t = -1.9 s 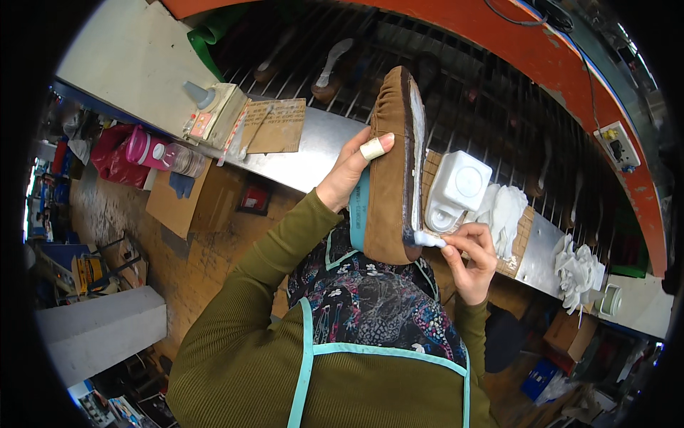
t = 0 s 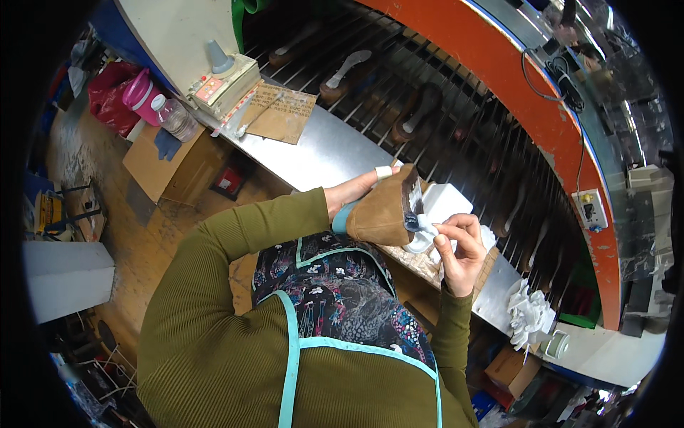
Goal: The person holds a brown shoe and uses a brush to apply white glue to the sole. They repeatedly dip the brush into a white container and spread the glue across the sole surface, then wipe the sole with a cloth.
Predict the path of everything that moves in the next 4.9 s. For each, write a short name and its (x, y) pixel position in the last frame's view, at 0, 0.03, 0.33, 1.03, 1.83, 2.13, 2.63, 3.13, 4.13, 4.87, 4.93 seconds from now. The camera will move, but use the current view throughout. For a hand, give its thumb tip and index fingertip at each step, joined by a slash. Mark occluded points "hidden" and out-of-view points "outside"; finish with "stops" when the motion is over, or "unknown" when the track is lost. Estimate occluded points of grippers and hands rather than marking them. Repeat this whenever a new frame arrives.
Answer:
brown suede shoe: (385, 209) (385, 209) (388, 222) (392, 260) (394, 268) (394, 271) (385, 260) (351, 139) (400, 194) (432, 201) (430, 200)
white glue brush: (427, 226) (428, 224) (427, 215) (413, 213) (411, 221) (412, 234) (480, 240) (419, 252) (420, 246) (506, 193) (497, 201)
left hand: (396, 168)/(408, 195) (398, 171)/(410, 198) (390, 216)/(400, 243) (398, 246)/(411, 280) (406, 268)/(417, 297) (397, 271)/(408, 298) (403, 270)/(414, 289) (368, 149)/(378, 147) (401, 166)/(430, 190) (407, 170)/(436, 179) (406, 170)/(436, 179)
right hand: (432, 236)/(436, 226) (433, 235)/(436, 224) (426, 222)/(429, 209) (416, 215)/(414, 201) (417, 224)/(416, 211) (420, 238)/(417, 224) (476, 251)/(472, 243) (425, 265)/(428, 260) (431, 252)/(429, 254) (504, 217)/(516, 210) (500, 222)/(514, 214)

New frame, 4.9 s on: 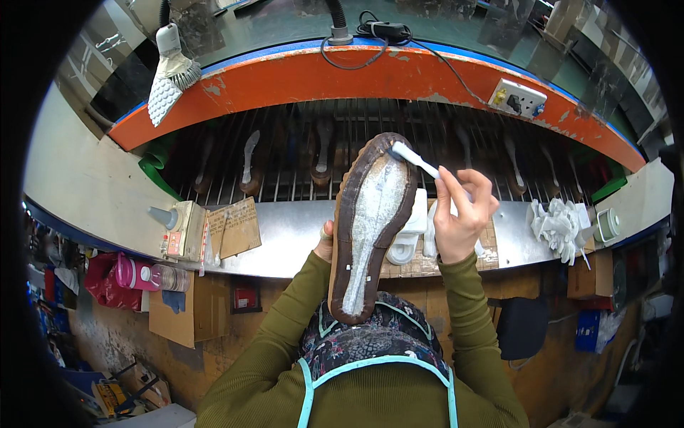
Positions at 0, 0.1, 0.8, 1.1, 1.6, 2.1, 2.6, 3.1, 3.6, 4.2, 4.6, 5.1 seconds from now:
brown suede shoe: (371, 225) (369, 225) (360, 230) (352, 231) (357, 225) (365, 228) (312, 226) (278, 231) (279, 230) (311, 222) (384, 204) (396, 235)
white glue brush: (425, 167) (422, 181) (418, 164) (398, 231) (375, 239) (403, 203) (425, 265) stops
white felt sole filler piece: hidden hidden hidden hidden hidden hidden hidden hidden hidden (461, 256) (424, 323) (406, 253)
left hand: (324, 222)/(368, 202) (323, 223)/(368, 202) (312, 224)/(365, 203) (305, 224)/(356, 204) (316, 211)/(363, 199) (325, 208)/(368, 204) (275, 221)/(313, 205) (239, 229)/(293, 216) (240, 228)/(285, 210) (272, 211)/(311, 198) (343, 187)/(389, 180) (356, 219)/(404, 207)
right hand: (435, 189)/(439, 176) (434, 197)/(437, 182) (437, 178)/(440, 166) (421, 233)/(420, 224) (399, 245)/(393, 233) (420, 218)/(419, 206) (435, 272)/(436, 267) (461, 229)/(464, 226) (447, 213)/(454, 209) (464, 277)/(464, 273) (438, 312)/(434, 310) (426, 200)/(426, 191)

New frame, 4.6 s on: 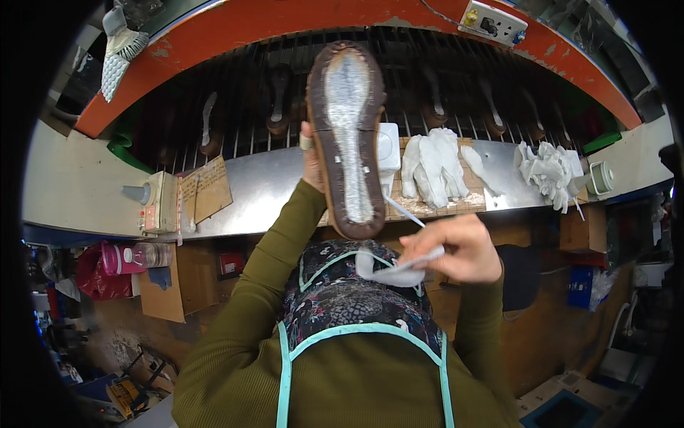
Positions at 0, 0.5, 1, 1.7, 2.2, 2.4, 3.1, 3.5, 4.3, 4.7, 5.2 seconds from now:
brown suede shoe: (347, 139) (361, 172) (341, 162) (321, 169) (332, 169) (329, 172) (319, 173) (307, 181) (330, 168) stops
white glue brush: (404, 211) (404, 211) (404, 211) (404, 211) (404, 211) (404, 211) (404, 211) (397, 206) (391, 191) (395, 190) (407, 184)
white felt sole filler piece: (395, 270) (366, 185) (340, 142) (312, 128) (327, 130) (325, 131) (304, 150) (303, 157) (330, 142) (330, 143) (337, 143)
left hand: (297, 124)/(353, 114) (311, 155)/(370, 141) (289, 163)/(345, 142) (283, 164)/(339, 132) (287, 162)/(349, 150) (290, 161)/(346, 145) (274, 161)/(330, 138) (264, 170)/(313, 156) (300, 140)/(350, 136) (299, 141)/(350, 135) (302, 143)/(346, 144)
right hand: (411, 255)/(406, 254) (384, 122)/(384, 113) (357, 93)/(357, 62) (339, 172)/(330, 138) (346, 173)/(351, 168) (345, 185)/(342, 182) (348, 226)/(332, 223) (396, 216)/(393, 207) (393, 204)/(393, 190) (403, 198)/(400, 195) (418, 186)/(413, 184)

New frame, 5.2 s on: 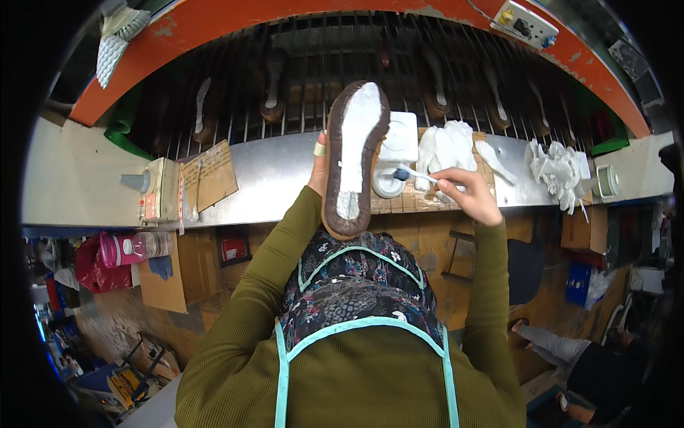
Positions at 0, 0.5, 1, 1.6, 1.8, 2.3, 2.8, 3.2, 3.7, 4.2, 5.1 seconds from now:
brown suede shoe: (354, 158) (368, 160) (368, 163) (350, 155) (336, 152) (329, 109) (329, 98) (262, 90) stops
white glue brush: (425, 178) (391, 222) (424, 92) (387, 105) (366, 174) (407, 201) (400, 224) (400, 224) (400, 224) (400, 224) (400, 212)
white felt sole filler piece: (358, 133) (372, 138) (375, 148) (354, 142) (338, 135) (329, 93) (325, 84) (263, 82) stops
white felt sole filler piece: (493, 160) (493, 160) (493, 160) (493, 160) (493, 160) (493, 160) (493, 160) (502, 123) (476, 160) (459, 174) hidden
left hand: (319, 130)/(364, 133) (327, 133)/(372, 133) (322, 150)/(365, 144) (310, 138)/(353, 133) (304, 133)/(338, 128) (332, 116)/(339, 112) (312, 101)/(327, 98) (299, 128)/(319, 133) (272, 201)/(284, 199) (445, 189)/(431, 177) (369, 100)/(359, 83)
right hand: (438, 182)/(433, 179) (414, 222)/(411, 210) (439, 111)/(441, 102) (406, 120)/(405, 107) (392, 174)/(391, 163) (419, 211)/(418, 202) (468, 160)/(469, 157) (495, 144)/(497, 138) (484, 174)/(484, 167) (465, 181)/(464, 164) (401, 213)/(407, 204)

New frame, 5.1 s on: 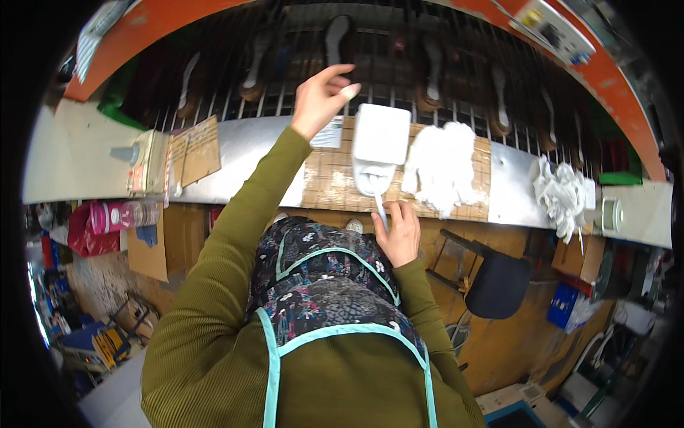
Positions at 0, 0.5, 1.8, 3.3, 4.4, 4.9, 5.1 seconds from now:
white glue brush: (382, 210) (388, 213) (233, 122) (232, 119) (226, 146) (210, 161) (210, 161)
thin metal tool with wrapped end: (183, 167) (183, 167) (194, 162) (197, 160) (178, 161) (290, 195) (380, 223)
left hand: (357, 89)/(350, 69) (202, 192)/(195, 180) (219, 182)/(213, 168) (218, 170)/(214, 165) (186, 161)/(192, 165) (259, 196)/(265, 184) (329, 186)/(334, 145)
right hand: (380, 213)/(388, 205) (387, 235)/(387, 227) (232, 145)/(230, 125) (224, 128)/(231, 130) (231, 155)/(236, 150) (260, 180)/(256, 175) (367, 227)/(364, 224)

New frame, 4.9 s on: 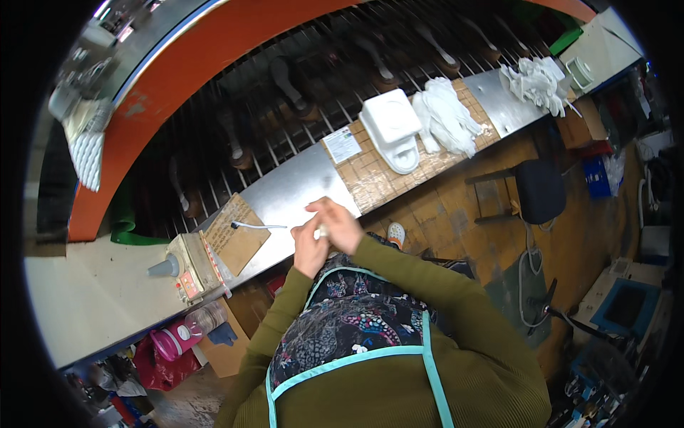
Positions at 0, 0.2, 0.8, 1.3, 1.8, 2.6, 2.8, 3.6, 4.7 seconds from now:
white plastic glue container: (391, 128) (391, 128) (392, 137) (347, 193) (322, 220) (341, 239) (352, 245) (358, 232) (370, 228)
thin metal tool with wrapped end: (355, 206) (433, 183) (422, 156) (402, 116) (422, 192) (418, 258) (409, 255) (378, 246) (382, 242)
left hand: (324, 226)/(321, 214) (380, 177)/(365, 143) (379, 146)/(361, 112) (337, 188)/(335, 151) (309, 211)/(305, 185) (335, 246)/(336, 222) (342, 242)/(347, 219) (346, 239)/(349, 216) (354, 233)/(362, 211)
right hand: (318, 210)/(310, 210) (426, 194)/(420, 196) (415, 160)/(416, 154) (375, 158)/(372, 121) (341, 215)/(360, 202) (373, 247)/(383, 248) (379, 243)/(388, 265) (382, 248)/(384, 255) (385, 239)/(398, 259)

